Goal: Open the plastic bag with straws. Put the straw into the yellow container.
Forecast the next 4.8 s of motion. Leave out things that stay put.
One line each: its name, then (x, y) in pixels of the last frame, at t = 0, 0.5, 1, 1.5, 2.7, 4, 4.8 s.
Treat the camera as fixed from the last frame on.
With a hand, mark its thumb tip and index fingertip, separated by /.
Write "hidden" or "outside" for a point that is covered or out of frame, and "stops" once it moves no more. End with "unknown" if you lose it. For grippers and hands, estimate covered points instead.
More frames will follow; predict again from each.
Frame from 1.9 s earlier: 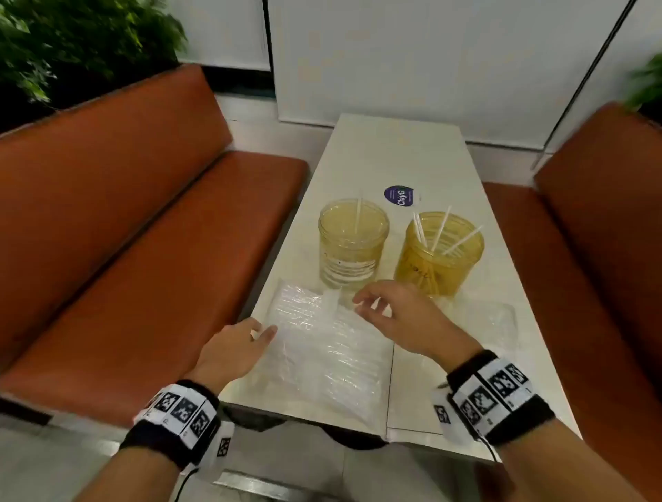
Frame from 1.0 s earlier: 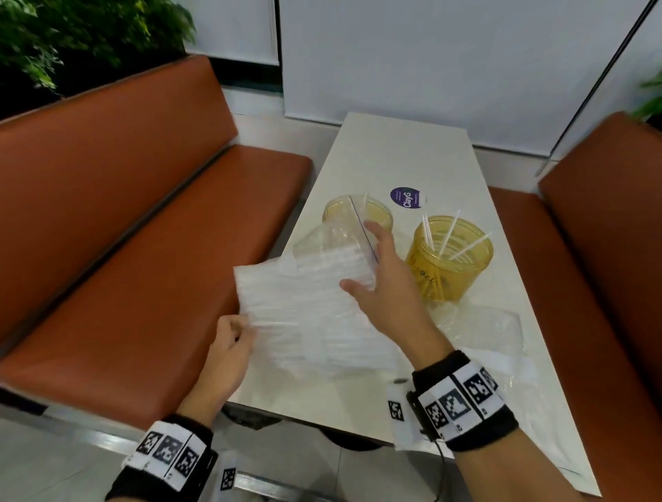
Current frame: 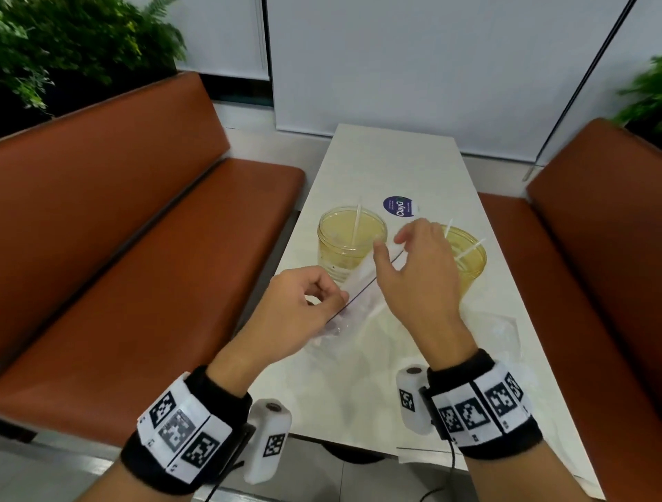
clear zip plastic bag of straws: (350, 316) (353, 315) (349, 324) (347, 332) (343, 326) (329, 334) (355, 328)
bunch of wrapped white straws: hidden hidden hidden hidden hidden (283, 228) (509, 118)
left hand: (346, 292)/(335, 304) (355, 263)/(349, 284) (364, 263)/(366, 282) (350, 260)/(358, 277) (286, 279)/(314, 245) (320, 257)/(324, 260) (356, 276)/(348, 254)
right hand: (381, 239)/(391, 243) (357, 256)/(377, 286) (346, 281)/(370, 291) (357, 266)/(362, 287) (398, 261)/(412, 260) (270, 255)/(303, 249) (527, 37)/(522, 84)

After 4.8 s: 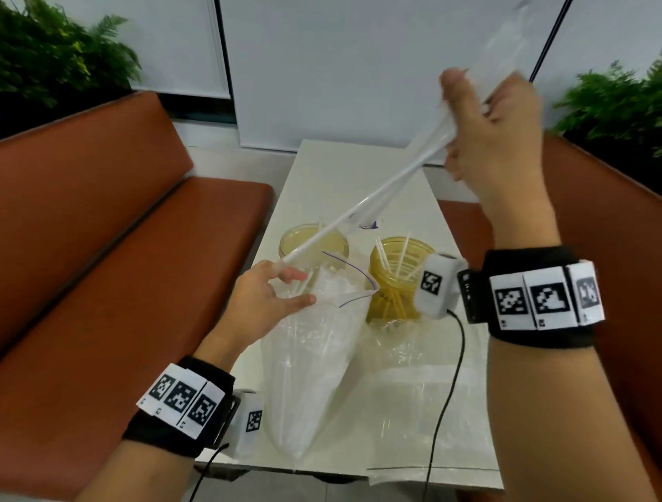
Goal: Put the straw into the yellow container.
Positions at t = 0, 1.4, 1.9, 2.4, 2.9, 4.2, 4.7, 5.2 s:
clear zip plastic bag of straws: (312, 352) (323, 350) (313, 365) (317, 369) (334, 363) (328, 356) (336, 353) (337, 346)
bunch of wrapped white straws: (429, 145) (387, 257) (393, 253) stops
bunch of wrapped white straws: hidden hidden hidden hidden hidden (327, 244) (445, 154) (477, 175)
left hand: (314, 296)/(306, 274) (294, 296)/(315, 270) (306, 295)/(324, 262) (299, 295)/(316, 262) (362, 337)/(337, 275) (351, 302)/(330, 271) (345, 294)/(334, 287) (332, 288)/(329, 288)
right hand: (445, 68)/(449, 109) (388, 241)/(384, 239) (309, 316)/(305, 300) (317, 319)/(324, 302) (323, 275)/(346, 274) (312, 212)/(307, 236) (501, 48)/(472, 81) (514, 112)/(495, 132)

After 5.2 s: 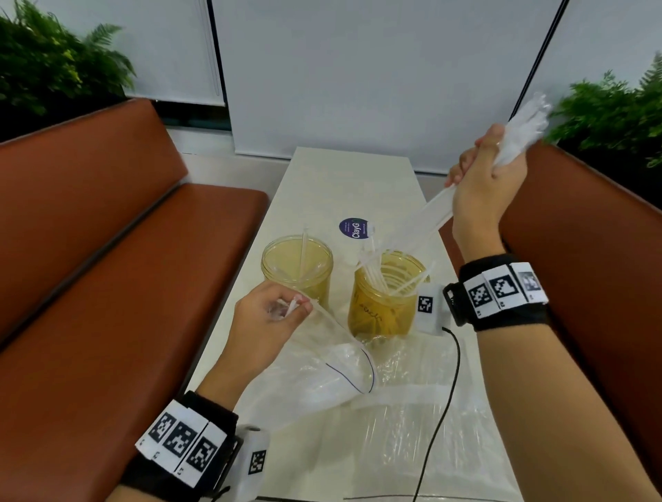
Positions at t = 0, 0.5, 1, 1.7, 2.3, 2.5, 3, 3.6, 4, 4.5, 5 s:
clear zip plastic bag of straws: (312, 367) (313, 367) (312, 368) (310, 358) (298, 374) (294, 375) (307, 388) (324, 374) (314, 366) (316, 366) (305, 357)
bunch of wrapped white straws: (455, 191) (414, 220) (385, 265) hidden hidden hidden hidden hidden hidden hidden hidden
bunch of wrapped white straws: hidden hidden hidden hidden hidden hidden hidden (328, 287) (305, 273) (381, 183) (388, 260)
left hand: (309, 306)/(306, 305) (310, 297)/(305, 299) (312, 302)/(307, 299) (285, 321)/(309, 278) (297, 324)/(309, 279) (291, 323)/(307, 278) (335, 368)/(320, 294) (334, 298)/(321, 307) (316, 284)/(310, 285) (328, 310)/(319, 292) (288, 309)/(311, 278)
right hand: (493, 127)/(475, 147) (416, 163)/(410, 177) (387, 207)/(384, 190) (344, 250)/(361, 272) (309, 349)/(299, 330) (311, 343)/(304, 333) (309, 321)/(336, 323) (318, 197)/(337, 238) (286, 246)/(306, 227) (395, 81)/(380, 137) (380, 215)/(376, 233)

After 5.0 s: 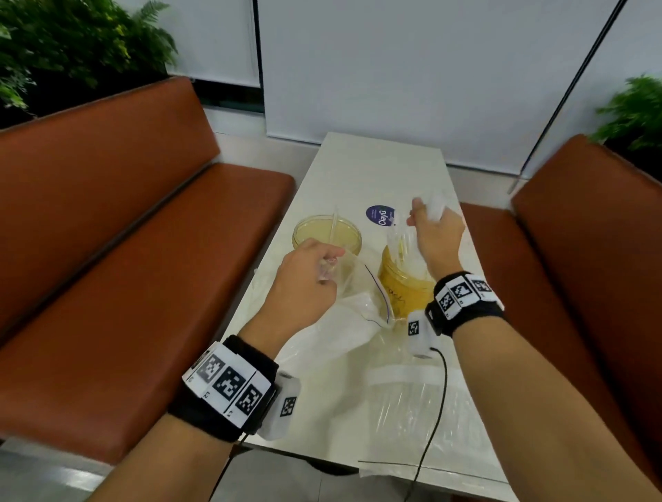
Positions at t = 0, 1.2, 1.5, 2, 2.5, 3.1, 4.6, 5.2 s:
clear zip plastic bag of straws: (333, 326) (317, 337) (312, 341) (330, 345) (341, 334) (333, 332) (331, 320) (325, 336)
bunch of wrapped white straws: hidden hidden hidden (351, 295) (345, 244) (468, 126) hidden hidden
left hand: (320, 279)/(344, 253) (322, 290)/(342, 247) (315, 289)/(332, 246) (373, 331)/(351, 264) (343, 266)/(337, 261) (352, 286)/(341, 266) (318, 276)/(340, 256) (323, 290)/(349, 250)
right hand: (415, 198)/(409, 216) (329, 311)/(335, 304) (325, 308)/(338, 308) (338, 267)/(368, 276) (328, 220)/(341, 226) (459, 86)/(457, 126) (403, 213)/(403, 208) (330, 306)/(349, 319)

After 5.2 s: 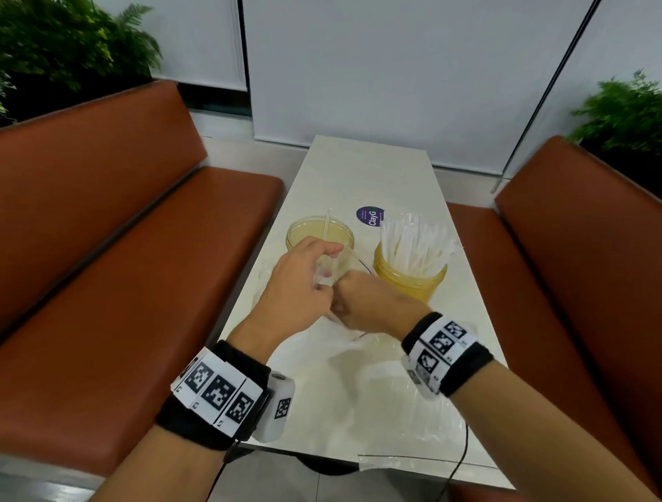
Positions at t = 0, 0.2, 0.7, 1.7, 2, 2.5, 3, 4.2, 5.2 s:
clear zip plastic bag of straws: (323, 333) (318, 337) (333, 342) (336, 335) (335, 339) (330, 329) (334, 323) (323, 331) (342, 338)
bunch of wrapped white straws: hidden hidden hidden (342, 254) (339, 247) (439, 200) (410, 241) hidden hidden
left hand: (320, 289)/(344, 249) (316, 293)/(341, 252) (342, 304)/(344, 260) (337, 270)/(325, 283) (340, 270)/(340, 267) (334, 281)/(338, 268) (331, 277)/(342, 262) (322, 290)/(343, 251) (352, 274)/(351, 261)
right hand: (326, 304)/(345, 316) (335, 314)/(341, 306) (337, 307)/(360, 311) (373, 179)/(350, 201) (332, 213)/(328, 240) (447, 132)/(445, 172) (412, 207)/(428, 184) (338, 314)/(339, 306) (329, 232)/(348, 261)

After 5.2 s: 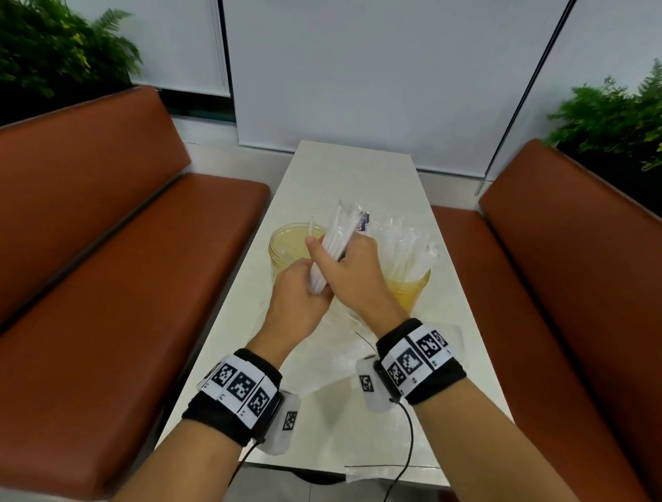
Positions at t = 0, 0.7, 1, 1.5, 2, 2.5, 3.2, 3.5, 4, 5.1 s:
clear zip plastic bag of straws: (326, 347) (321, 340) (323, 341) (323, 333) (325, 330) (324, 331) (312, 342) (314, 342) (329, 346) (327, 334)
bunch of wrapped white straws: (332, 248) (408, 211) (405, 232) hidden hidden hidden hidden hidden hidden hidden
bunch of wrapped white straws: hidden hidden hidden hidden hidden hidden hidden hidden (338, 292) (435, 161)
left hand: (335, 281)/(334, 268) (336, 289)/(327, 273) (337, 289)/(329, 273) (335, 279)/(331, 266) (322, 281)/(332, 266) (315, 293)/(334, 268) (311, 300)/(329, 254) (311, 300)/(329, 258) (352, 310)/(329, 280) (332, 285)/(320, 267)
right hand: (309, 239)/(329, 269) (392, 189)/(412, 210) (383, 221)/(414, 193) (393, 206)/(389, 199) (382, 205)/(383, 201) (396, 236)/(398, 229) (327, 335)/(331, 331) (327, 332)/(324, 331) (340, 277)/(349, 283) (435, 112)/(450, 151)

